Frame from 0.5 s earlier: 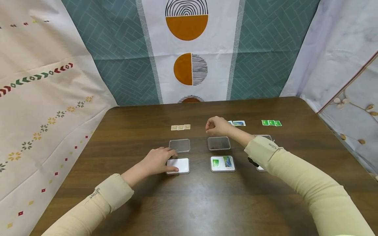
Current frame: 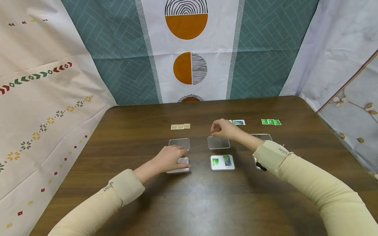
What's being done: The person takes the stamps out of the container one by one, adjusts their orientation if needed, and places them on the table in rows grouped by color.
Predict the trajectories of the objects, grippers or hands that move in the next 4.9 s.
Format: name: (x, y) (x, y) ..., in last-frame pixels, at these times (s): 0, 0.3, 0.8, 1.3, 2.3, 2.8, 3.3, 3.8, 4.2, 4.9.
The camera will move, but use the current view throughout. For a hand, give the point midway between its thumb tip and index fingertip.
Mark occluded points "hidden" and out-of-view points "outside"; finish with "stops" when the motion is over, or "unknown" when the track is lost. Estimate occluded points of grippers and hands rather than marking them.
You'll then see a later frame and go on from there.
left hand: (186, 162) (192, 161) (200, 159) (209, 160) (212, 164) stops
right hand: (211, 135) (215, 136) (222, 140) (225, 149) (221, 160) (219, 160) stops

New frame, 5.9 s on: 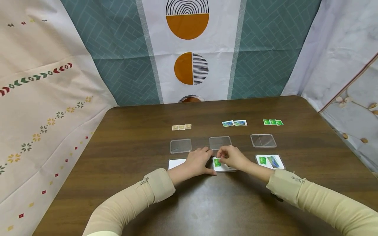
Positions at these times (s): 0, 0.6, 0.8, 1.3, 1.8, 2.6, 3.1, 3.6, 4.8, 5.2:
small green stamp: (218, 163) (218, 161) (219, 161) (223, 159) (229, 155) (240, 144) (249, 134) (254, 129) (258, 125) (259, 124)
right hand: (218, 160) (218, 159) (219, 158) (223, 156) (229, 153) (240, 142) (250, 132) (253, 127) (258, 122) (260, 121)

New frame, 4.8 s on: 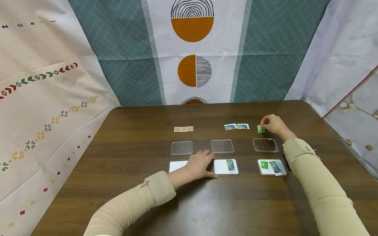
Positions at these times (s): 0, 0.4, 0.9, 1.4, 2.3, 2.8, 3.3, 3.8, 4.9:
right hand: (261, 126) (262, 124) (263, 123) (263, 123) (264, 122) (266, 122) (268, 125) (263, 126) (255, 139)

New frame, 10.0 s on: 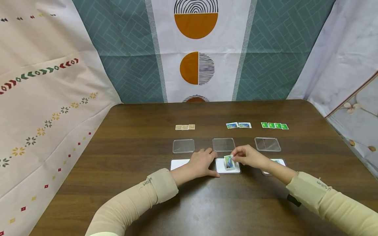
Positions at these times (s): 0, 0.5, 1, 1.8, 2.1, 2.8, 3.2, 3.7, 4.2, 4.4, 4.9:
blue-green landscape stamp: (229, 163) (233, 162) (235, 158) (237, 149) (237, 146) (236, 135) (231, 131) (229, 127) (226, 126) (223, 126) (220, 126)
right hand: (231, 160) (232, 157) (233, 153) (234, 145) (234, 141) (232, 131) (227, 126) (225, 123) (222, 122) (220, 122) (216, 123)

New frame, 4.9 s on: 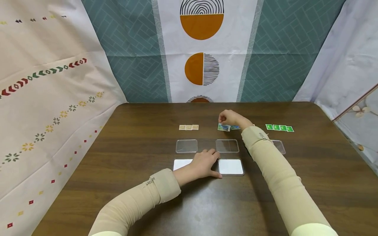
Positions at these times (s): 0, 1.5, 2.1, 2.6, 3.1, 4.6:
right hand: (220, 124) (222, 124) (227, 124) (232, 126) (240, 128) (267, 141)

